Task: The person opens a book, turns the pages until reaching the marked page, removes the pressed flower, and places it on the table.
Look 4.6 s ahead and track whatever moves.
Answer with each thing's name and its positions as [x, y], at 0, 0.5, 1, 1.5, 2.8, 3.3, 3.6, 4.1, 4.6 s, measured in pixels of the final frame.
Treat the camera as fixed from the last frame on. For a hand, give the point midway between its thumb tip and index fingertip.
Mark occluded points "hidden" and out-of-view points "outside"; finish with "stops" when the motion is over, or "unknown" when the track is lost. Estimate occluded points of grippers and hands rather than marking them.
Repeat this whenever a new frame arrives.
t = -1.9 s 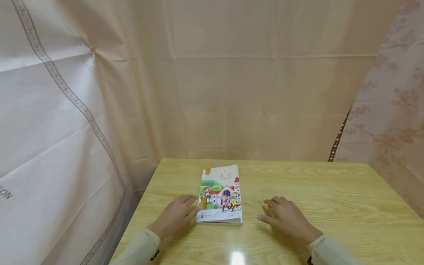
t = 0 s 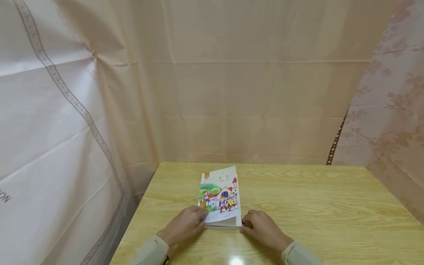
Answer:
illustrated paperback book: [219, 197] [217, 198] [202, 198] stops
left hand: [209, 218] [198, 199] [195, 217] [201, 219] [203, 218] [214, 219] [209, 209] [203, 205] [200, 215]
right hand: [241, 226] [242, 226] [242, 226] [242, 225] [239, 221] [236, 214] [236, 206] [236, 223] [237, 223]

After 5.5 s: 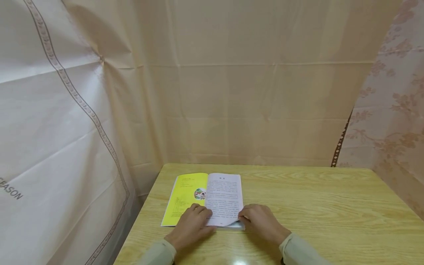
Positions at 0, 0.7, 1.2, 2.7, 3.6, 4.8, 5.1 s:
left hand: [215, 221] [206, 203] [202, 201] [208, 217] [215, 220] [211, 204] [208, 217]

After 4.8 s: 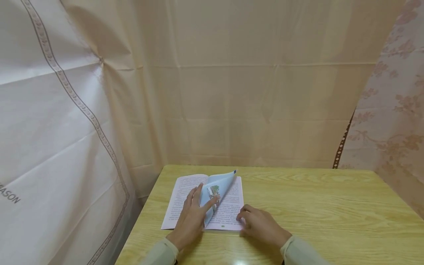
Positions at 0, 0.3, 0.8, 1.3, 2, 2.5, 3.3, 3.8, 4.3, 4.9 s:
illustrated paperback book: [205, 202] [206, 201] [205, 201] [206, 202] [210, 195] stops
left hand: [212, 206] [208, 219] [207, 217] [210, 224] [214, 214] [219, 211] [210, 197] [205, 188] [203, 202] [215, 215]
right hand: [239, 227] [240, 228] [240, 225] [239, 226] [244, 216] [243, 212] [241, 201] [243, 218] [244, 213] [242, 209]

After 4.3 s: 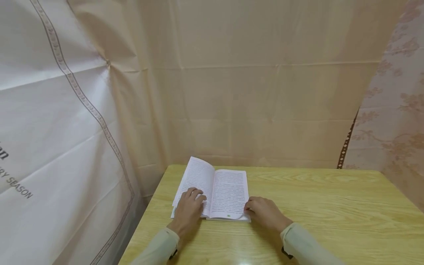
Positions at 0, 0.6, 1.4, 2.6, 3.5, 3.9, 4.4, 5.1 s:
left hand: [205, 201] [217, 214] [216, 208] [212, 207] [219, 213] [220, 215] [217, 205] [214, 198]
right hand: [246, 212] [245, 208] [245, 199] [246, 217] [247, 212] [246, 210] [244, 199] [244, 216]

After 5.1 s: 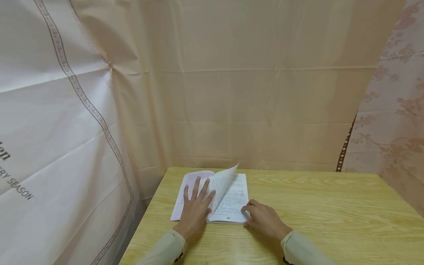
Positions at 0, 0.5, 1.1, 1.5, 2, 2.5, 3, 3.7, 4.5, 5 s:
left hand: [214, 200] [210, 209] [210, 212] [214, 214] [220, 217] [218, 214] [215, 196] [211, 210] [213, 213] [220, 216]
right hand: [243, 218] [244, 219] [245, 220] [246, 218] [246, 214] [245, 205] [244, 218] [244, 220] [246, 220] [245, 213]

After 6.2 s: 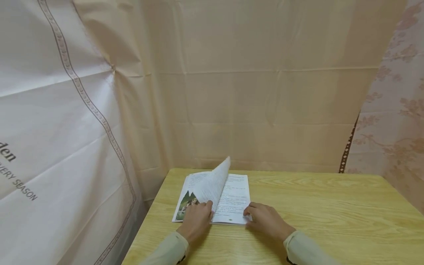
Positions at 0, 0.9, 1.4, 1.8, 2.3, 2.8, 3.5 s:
left hand: [211, 211] [215, 216] [222, 219] [223, 217] [216, 215] stops
right hand: [246, 221] [249, 219] [248, 218] [245, 214] [245, 208] [243, 222] [245, 219]

